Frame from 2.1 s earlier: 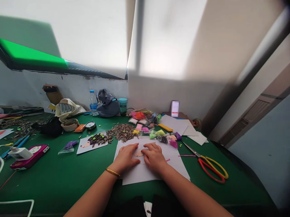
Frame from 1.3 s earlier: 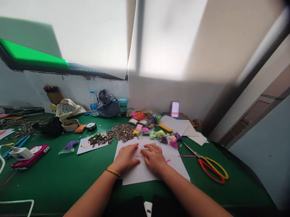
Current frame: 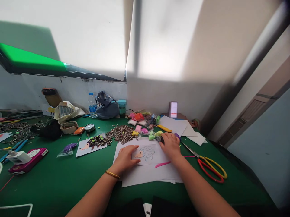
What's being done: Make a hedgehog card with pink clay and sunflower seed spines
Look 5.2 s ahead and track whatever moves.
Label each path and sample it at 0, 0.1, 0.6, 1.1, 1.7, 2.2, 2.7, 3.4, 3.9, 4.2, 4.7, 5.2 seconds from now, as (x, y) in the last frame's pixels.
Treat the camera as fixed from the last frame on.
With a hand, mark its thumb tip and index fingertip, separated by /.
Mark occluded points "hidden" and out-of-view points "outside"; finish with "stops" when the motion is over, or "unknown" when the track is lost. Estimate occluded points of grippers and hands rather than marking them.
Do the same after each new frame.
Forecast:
hedgehog drawing card: (146, 155) (146, 155) (146, 155) (145, 155) (146, 158) (147, 157) (149, 160) (147, 161) stops
bag of brown clay: hidden hidden hidden (153, 132) (147, 147) (150, 144) (150, 137) (148, 150) stops
bag of light green clay: (152, 137) (152, 137) (152, 137) (150, 136) (147, 142) (145, 147) (146, 137) stops
left hand: (138, 160)/(139, 147) (138, 159)/(139, 147) (138, 154)/(138, 147) (136, 152)/(137, 147) (145, 145)/(146, 145) (141, 162)/(140, 144) (144, 170)/(142, 148) (142, 149)/(144, 149) (146, 150)/(146, 151) (145, 150)/(144, 152) (145, 150)/(144, 152) (143, 148)/(143, 151)
right hand: (161, 142)/(160, 136) (161, 142)/(160, 137) (153, 130)/(150, 127) (152, 126)/(151, 126) (149, 149)/(148, 141) (149, 150)/(148, 142) (147, 140)/(149, 135) (148, 152)/(146, 148) stops

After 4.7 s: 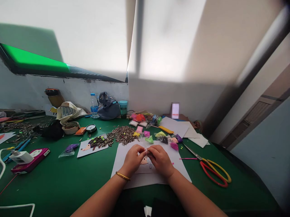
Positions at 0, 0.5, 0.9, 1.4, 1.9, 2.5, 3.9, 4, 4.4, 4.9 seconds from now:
hedgehog drawing card: (148, 164) (148, 164) (148, 164) (148, 164) (148, 164) (148, 164) (148, 158) stops
bag of brown clay: (149, 153) (149, 153) (150, 153) (150, 153) (157, 145) (158, 142) stops
left hand: (146, 151)/(145, 154) (144, 150)/(144, 153) (145, 150)/(145, 152) (145, 151)/(143, 153) (139, 147)/(141, 142) (141, 149)/(143, 147) (136, 146)/(136, 148) (135, 146)/(136, 148) (134, 145)/(134, 150) (136, 147)/(135, 147)
right hand: (149, 154)/(146, 150) (150, 154)/(147, 150) (150, 154)/(148, 151) (149, 155)/(147, 151) (158, 148)/(156, 141) (161, 146)/(157, 140) (159, 151)/(154, 144) stops

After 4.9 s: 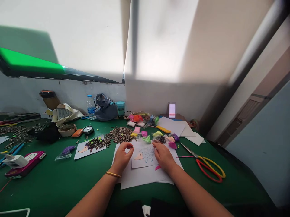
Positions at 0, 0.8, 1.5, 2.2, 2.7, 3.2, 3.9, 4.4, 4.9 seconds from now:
left hand: (133, 147)/(133, 147) (134, 151)/(135, 151) (131, 156)/(134, 155) (132, 156)/(135, 157) (129, 158)/(135, 159) (133, 159)/(135, 157) (133, 161)/(135, 157) (133, 161)/(135, 154) (134, 161)/(141, 160)

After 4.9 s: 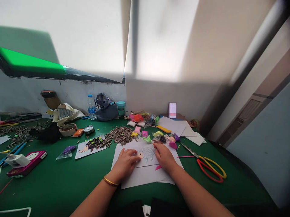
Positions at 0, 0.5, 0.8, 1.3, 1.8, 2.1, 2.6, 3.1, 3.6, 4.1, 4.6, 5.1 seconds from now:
bag of brown clay: (156, 141) (157, 142) (157, 142) (153, 146) (150, 151) (150, 153) (148, 154) (149, 154) (149, 153) (151, 151) (153, 149) (151, 150)
left hand: (134, 161)/(141, 159) (131, 161)/(139, 148) (131, 161)/(138, 148) (141, 152)/(145, 148) (147, 151)/(150, 151) (148, 152)/(150, 153) (146, 153)/(146, 156) (146, 153)/(144, 157) (145, 151)/(143, 156) (144, 147)/(142, 154) (144, 146)/(143, 145) (147, 150)/(148, 151)
right hand: (157, 150)/(153, 144) (161, 146)/(159, 142) (160, 144)/(159, 142) (157, 148)/(154, 142) (155, 153)/(150, 146) (150, 158)/(147, 147) (149, 155)/(146, 151) (151, 155)/(146, 152) (150, 155)/(146, 148) (152, 152)/(148, 145) stops

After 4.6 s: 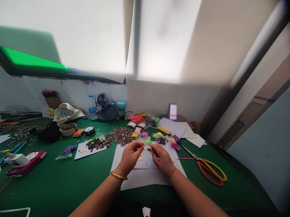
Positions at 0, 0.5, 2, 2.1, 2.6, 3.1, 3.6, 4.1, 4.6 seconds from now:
bag of brown clay: (153, 151) (151, 151) (155, 146) (156, 145) stops
left hand: (144, 147)/(143, 146) (147, 151)/(148, 152) (144, 145)/(144, 145) (144, 147)/(144, 145) (141, 148)/(137, 153) (137, 145)/(135, 145) (136, 146)/(137, 144) (137, 147)/(136, 148) (137, 146)/(136, 150)
right hand: (154, 153)/(149, 145) (153, 154)/(148, 146) (155, 150)/(153, 144) (157, 148)/(156, 145) (159, 147)/(155, 142) (157, 152)/(156, 151) (158, 151)/(157, 153) (157, 154)/(153, 151) (157, 154)/(153, 151)

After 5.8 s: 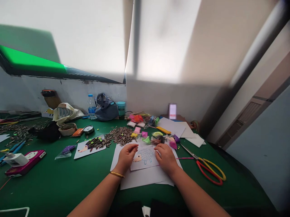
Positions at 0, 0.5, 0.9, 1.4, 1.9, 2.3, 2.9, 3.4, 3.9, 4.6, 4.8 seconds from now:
left hand: (137, 147)/(138, 146) (146, 156)/(145, 160) (145, 156)/(148, 157) (143, 153)/(144, 157) (143, 154)/(143, 153) (145, 156)/(147, 156) (145, 158)/(148, 150) (146, 158)/(147, 148) (152, 165)/(148, 161) (146, 158)/(147, 161) (146, 158)/(147, 162)
right hand: (157, 151)/(154, 150) (147, 159)/(143, 153) (148, 158)/(145, 154) (154, 154)/(151, 147) (155, 154)/(151, 147) (151, 158)/(146, 152) (151, 158)/(147, 148) (148, 159)/(146, 158) (149, 159)/(148, 163) (148, 160)/(145, 157) (148, 159)/(147, 160)

